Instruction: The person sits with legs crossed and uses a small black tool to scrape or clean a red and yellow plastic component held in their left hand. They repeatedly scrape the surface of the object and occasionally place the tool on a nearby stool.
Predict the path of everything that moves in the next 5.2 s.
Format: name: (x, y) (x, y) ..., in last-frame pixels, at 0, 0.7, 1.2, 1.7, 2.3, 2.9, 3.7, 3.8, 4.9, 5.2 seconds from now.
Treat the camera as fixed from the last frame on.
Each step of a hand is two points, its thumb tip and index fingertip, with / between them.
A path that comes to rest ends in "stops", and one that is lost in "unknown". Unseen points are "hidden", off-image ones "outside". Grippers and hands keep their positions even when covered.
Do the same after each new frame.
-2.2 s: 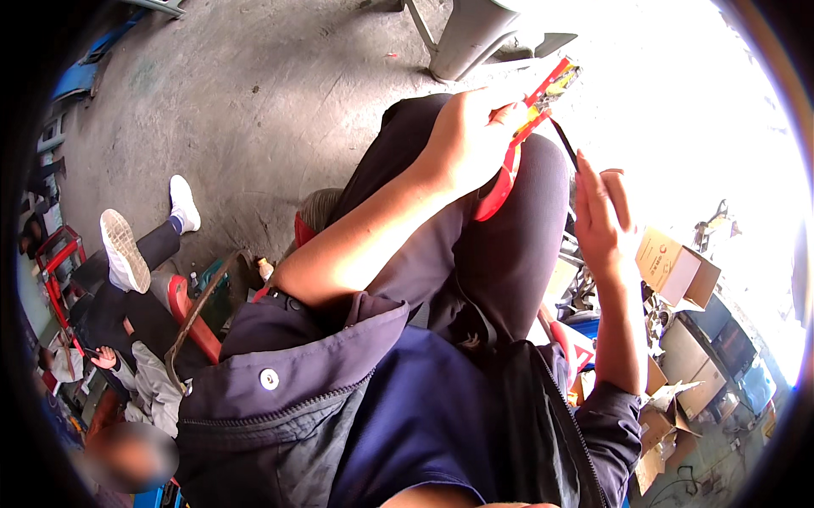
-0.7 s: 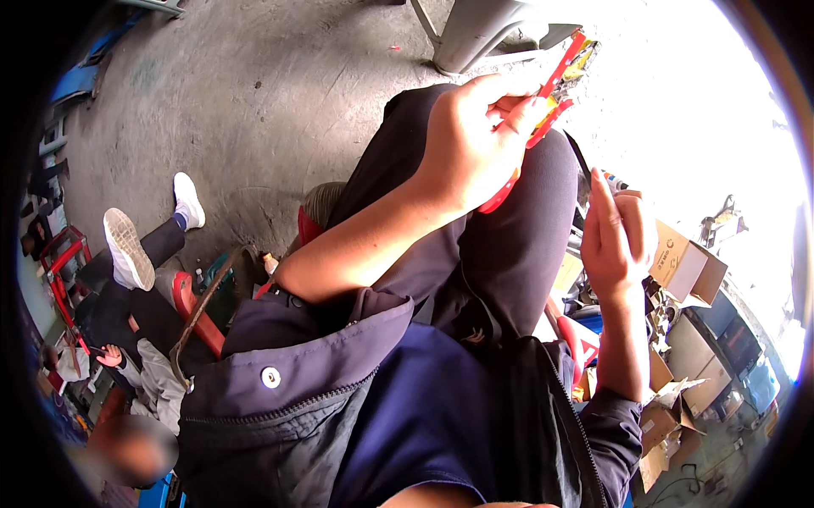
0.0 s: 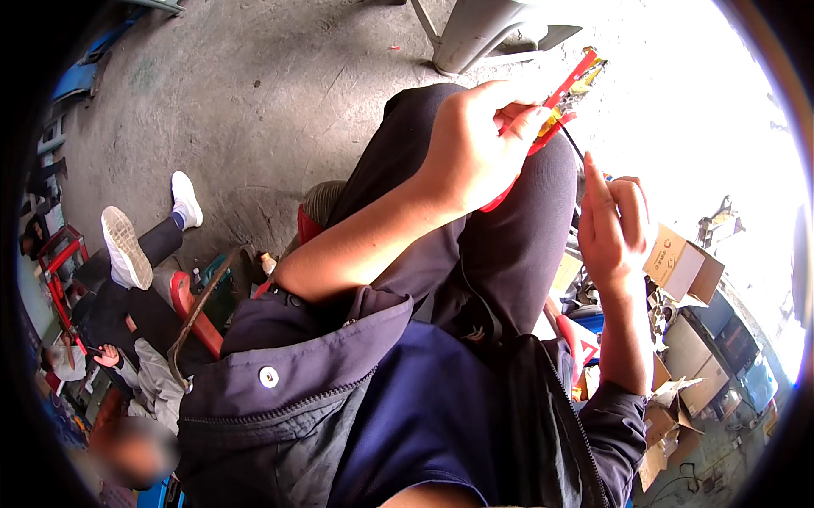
red and yellow plastic component: (568, 93) (554, 77) (570, 96) (588, 101) (564, 95) (529, 58) (566, 95) (566, 97) (559, 61) (559, 21)
small black blade: (574, 146) (544, 216) (542, 215) (542, 215) (542, 215) (542, 218) (549, 236) (544, 237) (544, 243) (540, 231)
left hand: (542, 114)/(541, 104) (532, 100)/(532, 91) (547, 124)/(545, 108) (569, 142)/(566, 124) (553, 134)/(549, 119) (524, 91)/(523, 84) (537, 114)/(535, 108) (537, 115)/(536, 109) (533, 85)/(529, 78) (550, 44)/(535, 38)
right hand: (597, 189)/(589, 157) (561, 223)/(563, 226) (568, 119)/(566, 120) (589, 130)/(595, 135) (673, 128)/(666, 121) (563, 205)/(575, 206) (588, 199)/(585, 196) (586, 195)/(591, 202) (551, 232)/(555, 228) (542, 224)/(546, 222)

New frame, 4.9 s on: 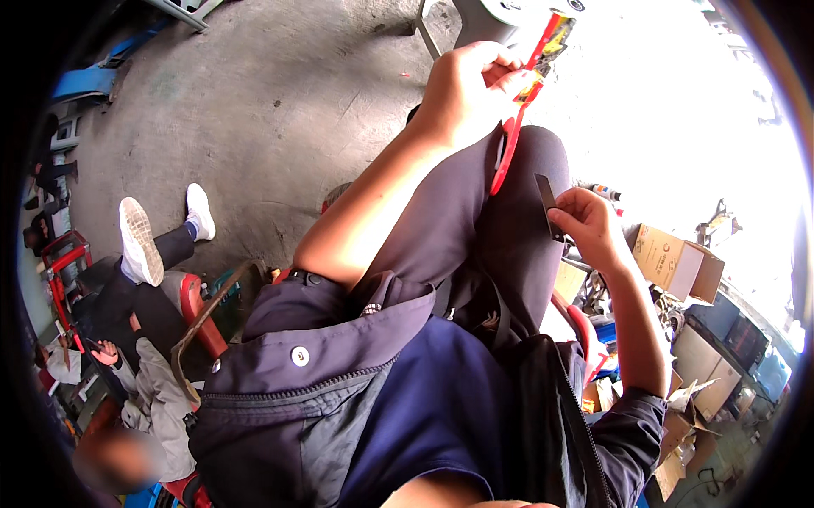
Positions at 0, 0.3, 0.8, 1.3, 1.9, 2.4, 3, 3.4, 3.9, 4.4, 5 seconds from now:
red and yellow plastic component: (543, 58) (540, 30) (550, 10) (627, 91) (658, 169) (652, 173) (671, 288) (673, 291) (678, 271) (616, 176) (603, 132)
small black blade: (549, 208) (544, 201) (663, 146) (754, 309) (710, 414) (662, 384) outside outside (670, 479) (724, 425) (699, 349)
left hand: (526, 77)/(523, 74) (535, 48)/(524, 46) (545, 18)/(561, 28) (621, 139)/(632, 116) (639, 238)/(663, 202) (624, 211)/(639, 197) (650, 297)/(662, 301) (654, 307)/(662, 304) (647, 322)/(661, 292) (643, 264)/(655, 208) (634, 241)/(627, 212)
right hand: (555, 212)/(557, 210) (546, 207)/(549, 206) (640, 151)/(639, 148) (695, 217)/(701, 205) (680, 263)/(691, 269) (669, 262)/(664, 256) (670, 342)/(685, 368) (661, 351)/(676, 378) (683, 312)/(696, 328) (707, 308)/(721, 286) (683, 269)/(682, 242)

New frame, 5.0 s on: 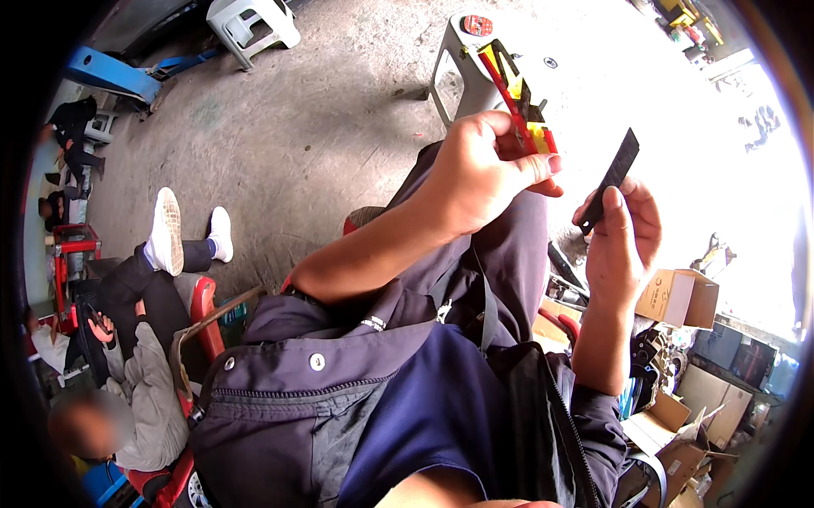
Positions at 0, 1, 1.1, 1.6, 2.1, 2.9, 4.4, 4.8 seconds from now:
red and yellow plastic component: (521, 104) (540, 99) (533, 103) (532, 109) (549, 126) (560, 147) (550, 139) (548, 138)
small black blade: (610, 180) (584, 158) (585, 159) (575, 162) (557, 215) (580, 221) stops
left hand: (557, 161)/(552, 150) (541, 138)/(557, 145) (542, 142)/(555, 142) (544, 151)/(548, 147) (546, 182)/(551, 168) (551, 167)/(566, 177) (559, 193)/(562, 188) (557, 194)/(559, 187)
right hand: (617, 194)/(610, 177) (592, 165)/(589, 162) (591, 168)/(591, 164) (581, 173)/(582, 168) (572, 192)/(556, 188) (586, 208)/(597, 202) (587, 201)/(592, 203) (586, 204)/(586, 207)

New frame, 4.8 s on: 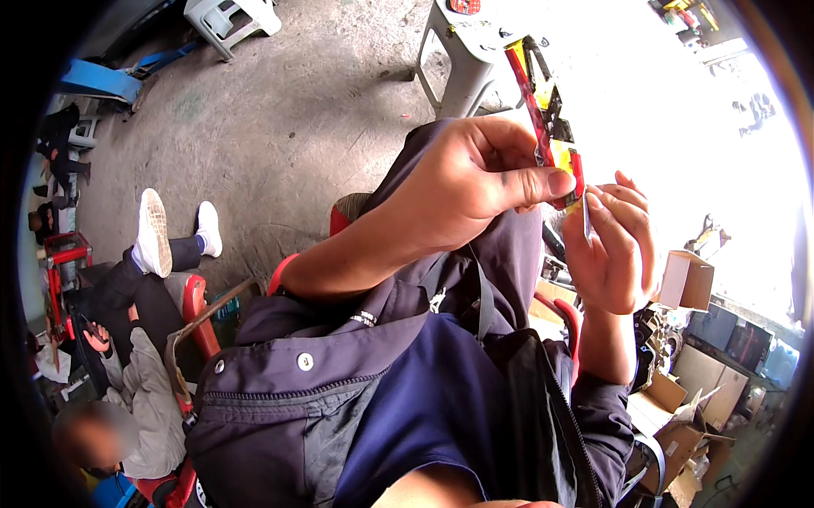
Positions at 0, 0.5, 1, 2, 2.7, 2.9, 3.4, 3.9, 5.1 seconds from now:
small black blade: (586, 216) (590, 204) (588, 223) (582, 210) (585, 211) (582, 204) (591, 229) (581, 190) (526, 203)
left hand: (558, 183)/(560, 175) (561, 192)/(566, 178) (559, 191)/(564, 173) (555, 194)/(567, 178) (558, 194)/(564, 175) (554, 193)/(562, 172) (559, 202)/(560, 183) (557, 206)/(561, 188) (538, 169)/(540, 170)
right hand: (588, 193)/(590, 197) (586, 185)/(591, 188) (590, 200)/(590, 203) (593, 201)/(598, 194) (583, 196)/(591, 189) (583, 190)/(587, 183) (585, 203)/(590, 201) (587, 183)/(587, 174) (560, 168)/(556, 171)

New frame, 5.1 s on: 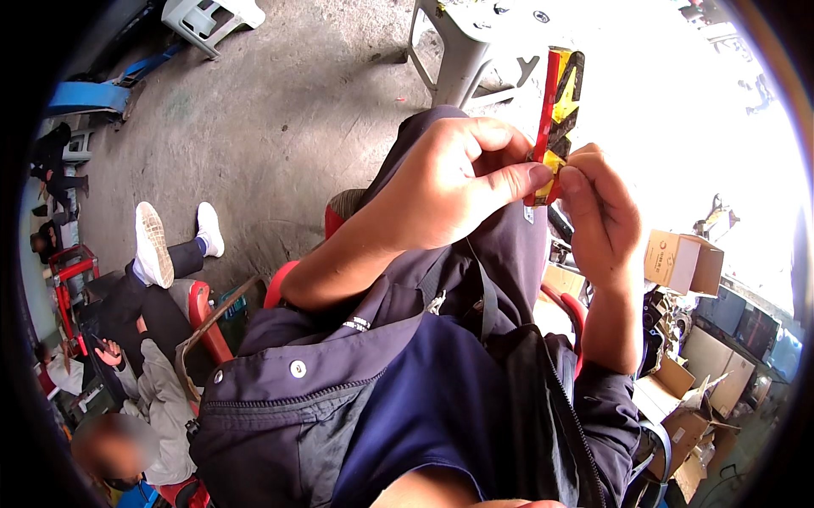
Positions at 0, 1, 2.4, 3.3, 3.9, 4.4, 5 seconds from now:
red and yellow plastic component: (557, 124) (548, 125) (501, 93) (482, 82) (471, 79) (473, 89) (487, 82)
left hand: (539, 177)/(542, 176) (540, 165)/(550, 171) (482, 113)/(506, 119) (480, 114)/(487, 118) (463, 101)/(471, 110) (465, 96)/(471, 100) (475, 84)/(480, 87)
right hand: (566, 174)/(562, 177) (565, 207)/(583, 195) (632, 179)/(625, 192) (595, 174)/(593, 163) (538, 110)/(535, 96) (502, 113)/(500, 114) (508, 123)/(503, 110)

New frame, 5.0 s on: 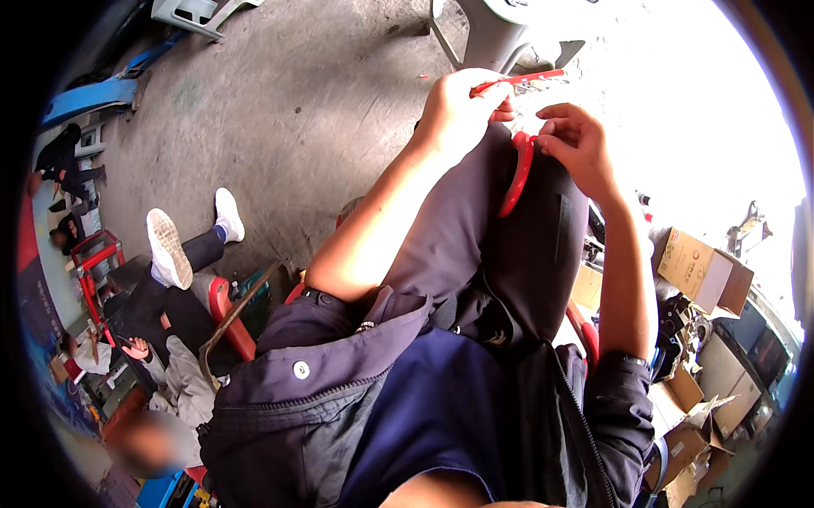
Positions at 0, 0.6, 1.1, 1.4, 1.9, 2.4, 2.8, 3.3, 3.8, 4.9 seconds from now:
red and yellow plastic component: (519, 83) (538, 106) (534, 105) (540, 112) (543, 118) (537, 117) (545, 120) (536, 114) (552, 119) (526, 131)
small black blade: (561, 226) (561, 226) (561, 226) (561, 226) (561, 226) (561, 226) (561, 226) (561, 226) (562, 233) (577, 174)
left hand: (503, 86)/(510, 87) (520, 115)/(518, 104) (517, 118)/(509, 96) (524, 123)/(530, 107) (528, 117)/(534, 107) (525, 112)/(534, 103) (525, 113)/(532, 108) (535, 123)/(534, 110) (536, 125)/(537, 113) (529, 143)/(536, 106)
right hand: (543, 136)/(539, 117) (551, 121)/(552, 100) (553, 122)/(555, 101) (556, 123)/(556, 99) (553, 119)/(548, 89) (552, 119)/(551, 87) (565, 95)/(594, 53) (604, 136)/(600, 131) (563, 212)/(582, 227) (594, 188)/(597, 180)

